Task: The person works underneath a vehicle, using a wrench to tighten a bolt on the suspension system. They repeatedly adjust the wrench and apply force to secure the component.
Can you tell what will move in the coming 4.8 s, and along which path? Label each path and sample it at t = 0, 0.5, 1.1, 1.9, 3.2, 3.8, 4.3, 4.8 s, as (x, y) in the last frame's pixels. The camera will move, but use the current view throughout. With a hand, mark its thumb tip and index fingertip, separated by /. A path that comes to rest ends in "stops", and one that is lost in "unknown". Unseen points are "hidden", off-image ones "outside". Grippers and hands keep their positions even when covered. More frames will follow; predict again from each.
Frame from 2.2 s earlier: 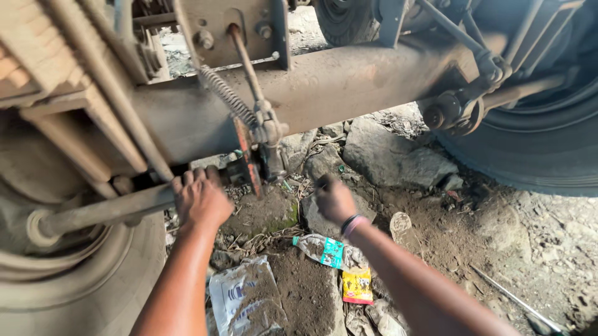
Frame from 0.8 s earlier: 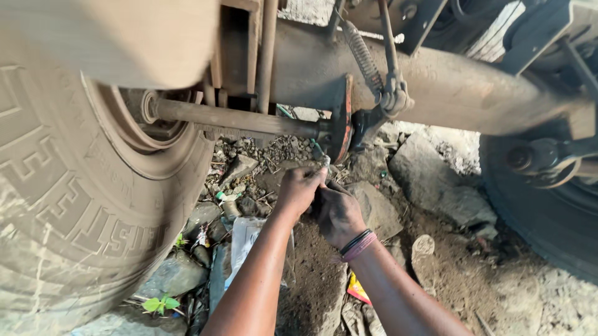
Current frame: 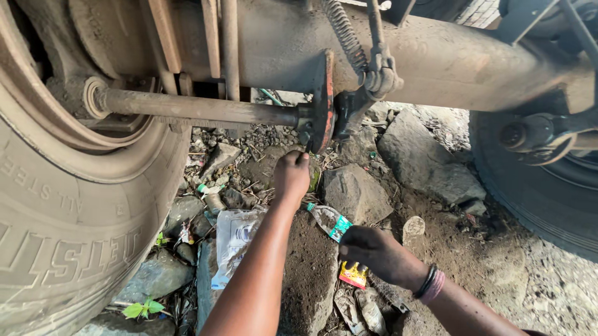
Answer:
small metal wrench: (306, 151) (310, 156) (321, 157) (309, 153) (307, 142) (314, 148) (307, 135) (303, 136)
left hand: (306, 154)/(307, 161) (314, 155)/(317, 165) (323, 155)/(326, 165) (309, 153)/(312, 162) (308, 144)/(315, 155) (311, 143)/(317, 150) (308, 133)/(311, 146) (306, 139)/(310, 148)
right hand: (342, 248)/(342, 252) (335, 217)/(335, 215) (331, 220)/(334, 215) (333, 248)/(334, 239) (335, 262)/(333, 247) (348, 266)/(341, 246) (347, 266)/(340, 244) (348, 272)/(341, 248)

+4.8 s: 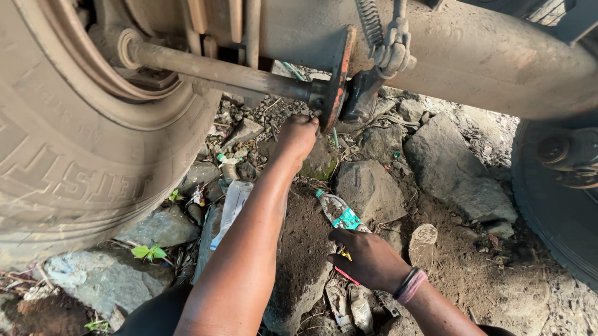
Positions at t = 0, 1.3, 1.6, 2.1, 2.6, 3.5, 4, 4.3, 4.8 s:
small metal wrench: (314, 117) (332, 143) (336, 115) (320, 98) (329, 119) (326, 120) (327, 96) (322, 97) (333, 150)
left hand: (316, 120)/(319, 131) (336, 119)/(337, 129) (340, 113)/(340, 122) (323, 99)/(320, 110) (331, 120)/(331, 127) (333, 119)/(333, 131) (333, 98)/(335, 106) (327, 102)/(332, 111) (337, 152)/(332, 156)
right hand: (329, 258)/(329, 235) (336, 223)/(333, 215) (333, 228)/(333, 216) (315, 231)/(317, 216) (321, 231)/(324, 215) (322, 238)/(324, 221) (322, 243)/(324, 226) (324, 225)/(327, 208) (332, 181)/(329, 183)

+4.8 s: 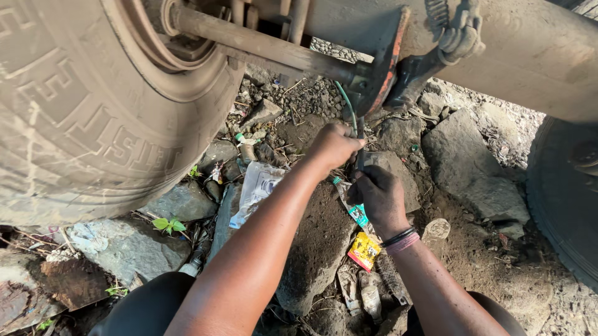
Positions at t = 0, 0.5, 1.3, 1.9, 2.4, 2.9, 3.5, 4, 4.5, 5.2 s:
small metal wrench: (361, 142) (355, 127) (351, 117) (357, 100) (364, 108) (359, 113) (355, 112) (352, 115) (350, 107) (349, 102)
left hand: (363, 144)/(357, 149) (357, 124)/(353, 125) (350, 123)/(352, 130) (359, 98)/(360, 102) (360, 106)/(362, 108) (352, 115)/(355, 116) (351, 115)/(352, 122) (347, 119)/(348, 127) (343, 112)/(345, 116) (334, 113)/(338, 107)
right hand: (358, 173)/(354, 175) (342, 152)/(336, 149) (340, 149)/(336, 147) (355, 136)/(355, 134) (370, 117)/(371, 123) (362, 115)/(367, 117) (357, 117)/(365, 126) (356, 120)/(364, 132) (357, 121)/(364, 121) (355, 124)/(369, 118)

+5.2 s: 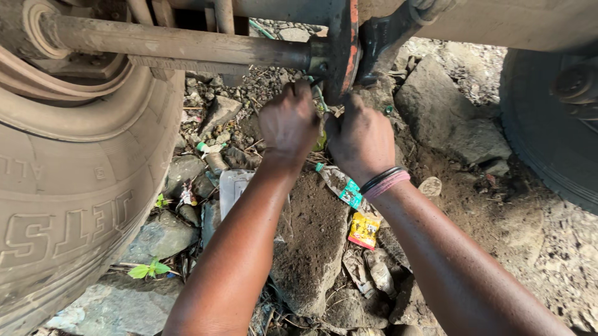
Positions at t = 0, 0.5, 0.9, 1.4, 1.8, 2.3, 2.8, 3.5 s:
left hand: (300, 102)/(303, 94) (298, 84)/(298, 91) (290, 89)/(299, 100) (300, 84)/(301, 94) (313, 91)/(316, 92) (321, 88)/(320, 94) (314, 99)/(321, 108) (325, 90)/(327, 95)
right hand: (328, 114)/(344, 103) (327, 122)/(348, 104) (335, 125)/(339, 96) (337, 127)/(346, 101) (340, 129)/(350, 97) (337, 134)/(348, 99) (342, 136)/(353, 94) (338, 135)/(352, 94)

